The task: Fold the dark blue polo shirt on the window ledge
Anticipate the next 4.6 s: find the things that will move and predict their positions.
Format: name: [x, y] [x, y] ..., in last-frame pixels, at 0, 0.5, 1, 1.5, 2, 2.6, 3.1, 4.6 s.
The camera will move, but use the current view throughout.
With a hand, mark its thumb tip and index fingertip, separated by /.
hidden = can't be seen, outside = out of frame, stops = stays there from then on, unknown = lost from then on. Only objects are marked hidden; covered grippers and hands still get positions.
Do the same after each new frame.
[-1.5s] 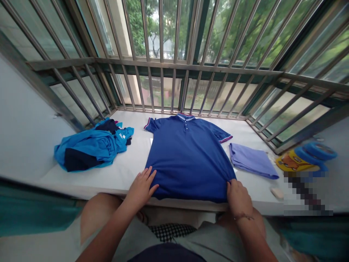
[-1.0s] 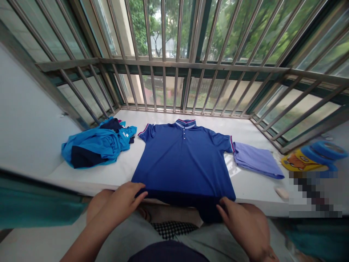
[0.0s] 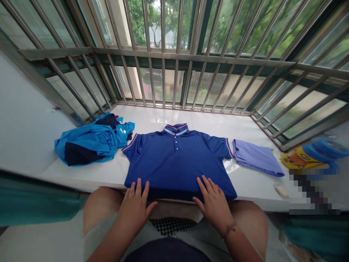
dark blue polo shirt: [178, 166] [177, 169] [178, 167] [176, 166] [173, 167] [176, 168] [171, 167] [171, 165]
left hand: [151, 201]/[146, 182] [188, 159]/[188, 152] [188, 141]/[184, 133] [188, 141]/[185, 134] [186, 140]/[185, 134] [196, 144]/[194, 146] [207, 149]/[208, 142] [209, 174]/[210, 164]
right hand: [195, 195]/[196, 179] [225, 152]/[227, 151] [224, 152]/[226, 155] [204, 157]/[199, 151] [217, 166]/[214, 160] [220, 165]/[215, 162] [210, 169]/[210, 160] [212, 163]/[209, 156]

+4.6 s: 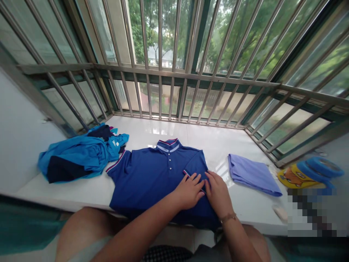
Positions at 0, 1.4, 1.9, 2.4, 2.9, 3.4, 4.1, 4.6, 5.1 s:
dark blue polo shirt: [164, 182] [174, 186] [172, 185] [175, 185] [176, 185] [168, 184] [169, 182] [168, 187] [169, 188]
left hand: [203, 193]/[204, 182] [128, 193]/[136, 188] [121, 187]/[125, 183] [116, 190]/[121, 186] [142, 164]/[144, 157] [145, 153]/[143, 147] [162, 142]/[162, 141] [144, 160]/[152, 160] [142, 152]/[140, 149]
right hand: [206, 181]/[203, 173] [154, 166]/[153, 163] [145, 146]/[147, 148] [140, 152]/[141, 147] [141, 150]/[139, 147] [183, 147]/[185, 147] [180, 145]/[181, 145] [197, 167]/[189, 164] [198, 158]/[200, 157]

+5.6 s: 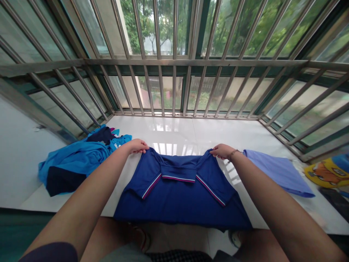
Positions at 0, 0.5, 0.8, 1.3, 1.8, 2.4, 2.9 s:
dark blue polo shirt: [180, 191] [180, 175] [180, 189] [179, 189] [181, 190] [182, 189] [183, 188]
left hand: [153, 148]/[147, 149] [147, 118]/[143, 120] [131, 160]/[128, 162] [136, 176]/[132, 174] [133, 176]/[134, 172] [141, 165]/[142, 166] [145, 156]/[141, 153]
right hand: [208, 152]/[212, 154] [213, 123]/[216, 122] [228, 164]/[229, 162] [225, 184]/[226, 182] [228, 183]/[226, 175] [222, 174]/[217, 169] [225, 153]/[219, 153]

